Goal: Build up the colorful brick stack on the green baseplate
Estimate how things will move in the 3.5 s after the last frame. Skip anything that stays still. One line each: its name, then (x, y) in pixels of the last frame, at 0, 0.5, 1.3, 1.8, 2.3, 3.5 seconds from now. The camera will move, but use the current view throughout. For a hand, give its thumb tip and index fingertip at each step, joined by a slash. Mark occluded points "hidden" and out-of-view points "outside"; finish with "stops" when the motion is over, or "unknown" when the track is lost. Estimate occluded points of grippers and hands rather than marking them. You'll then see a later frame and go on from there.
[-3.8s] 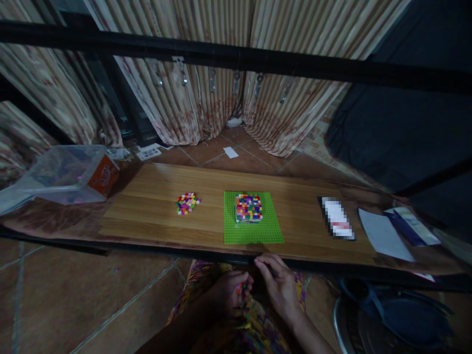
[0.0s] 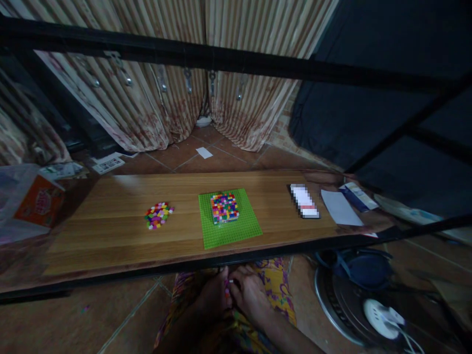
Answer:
small pale brick: hidden hidden hidden (239, 216) (228, 211) (226, 208)
right hand: (234, 284)/(228, 287) (238, 274)/(231, 276) (236, 273)/(233, 283) (243, 219)/(239, 219) (231, 210)/(226, 211) (229, 207)/(235, 200)

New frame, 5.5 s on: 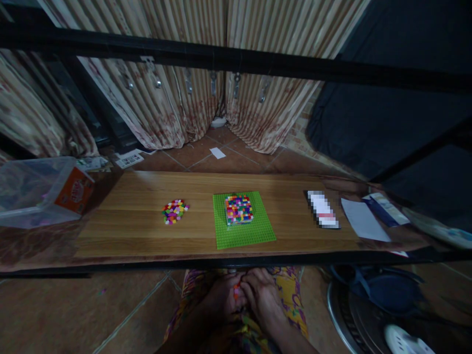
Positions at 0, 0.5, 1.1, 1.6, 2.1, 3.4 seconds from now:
small plastic brick: hidden hidden hidden (259, 224) (252, 214) (249, 207)
right hand: (246, 282)/(242, 287) (247, 281)/(242, 282) (249, 281)/(243, 282) (260, 224)/(260, 222) (255, 215)/(250, 214) (251, 211)/(249, 208)

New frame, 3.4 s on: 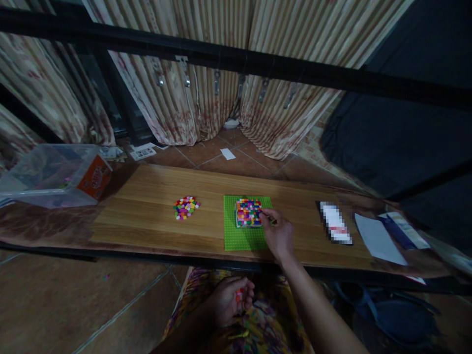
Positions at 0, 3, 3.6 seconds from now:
right hand: (263, 215)/(260, 212) (250, 297)/(239, 288) (255, 287)/(245, 283)

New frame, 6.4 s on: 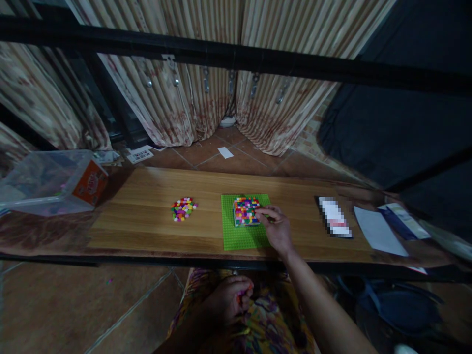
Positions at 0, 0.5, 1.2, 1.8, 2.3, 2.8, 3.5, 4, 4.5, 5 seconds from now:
small red-orange brick: hidden hidden hidden (250, 283) (257, 269) (264, 216) (259, 211) (260, 209) hidden hidden
right hand: (257, 214)/(255, 212) (256, 214)/(257, 211) (266, 223)/(265, 221) (250, 288)/(243, 291) (259, 271)/(253, 275) (265, 217)/(261, 215) (259, 214)/(258, 213) (258, 212)/(260, 211) (265, 215)/(266, 213) (256, 291)/(248, 288)

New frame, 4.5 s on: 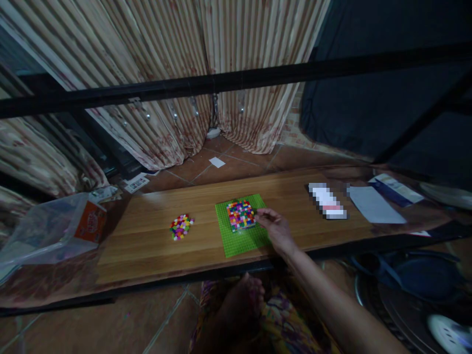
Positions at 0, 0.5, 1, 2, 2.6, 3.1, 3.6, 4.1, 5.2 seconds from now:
left hand: (250, 272)/(259, 282) (248, 269)/(264, 273) (246, 270)/(260, 270) (248, 270)/(264, 278) (249, 273)/(264, 278) (249, 271)/(264, 278) (244, 270)/(262, 272) (242, 274)/(258, 273) (246, 272)/(262, 278)
right hand: (256, 214)/(258, 211) (264, 288)/(257, 287) (262, 289)/(256, 294) (255, 213)/(252, 210) (251, 207)/(251, 208) (250, 208)/(251, 208) (260, 282)/(253, 281) (257, 298)/(248, 298) (257, 216)/(255, 216)

